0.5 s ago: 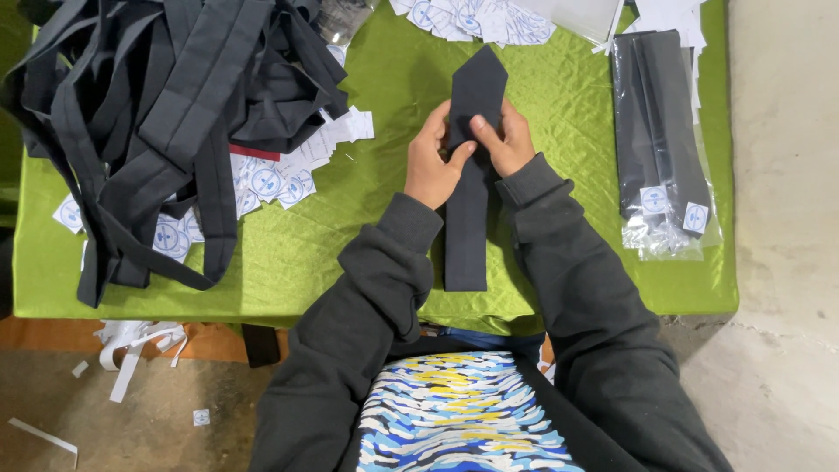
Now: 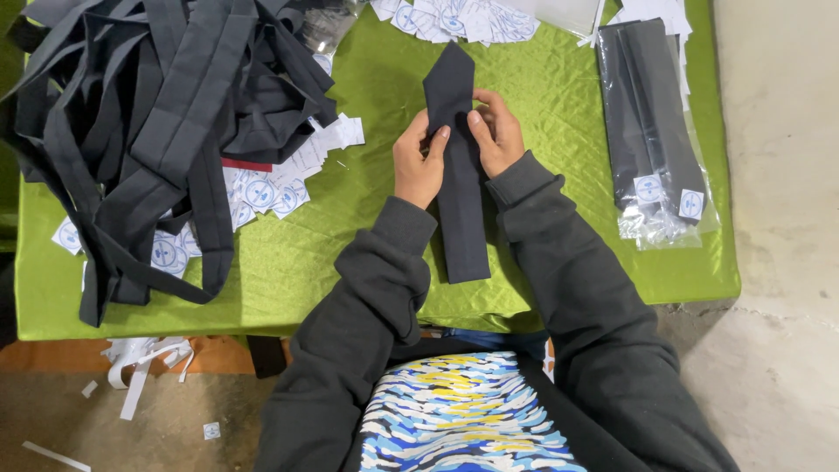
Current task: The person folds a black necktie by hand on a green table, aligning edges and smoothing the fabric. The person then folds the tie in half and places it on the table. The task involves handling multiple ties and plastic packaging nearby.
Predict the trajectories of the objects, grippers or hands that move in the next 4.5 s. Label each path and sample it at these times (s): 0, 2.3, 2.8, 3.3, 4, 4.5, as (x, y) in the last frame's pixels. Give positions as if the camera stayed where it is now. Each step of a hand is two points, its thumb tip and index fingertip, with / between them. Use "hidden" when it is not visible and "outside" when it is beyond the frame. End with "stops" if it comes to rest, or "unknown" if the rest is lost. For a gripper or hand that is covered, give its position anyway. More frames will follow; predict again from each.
folded black necktie: (458, 164) (454, 192) (455, 193) (452, 196) (456, 206) (456, 181)
right hand: (470, 113)/(463, 102) (455, 123)/(452, 108) (452, 123)/(455, 100) (456, 110)/(449, 119) (456, 115)/(453, 127) (467, 111)/(466, 128)

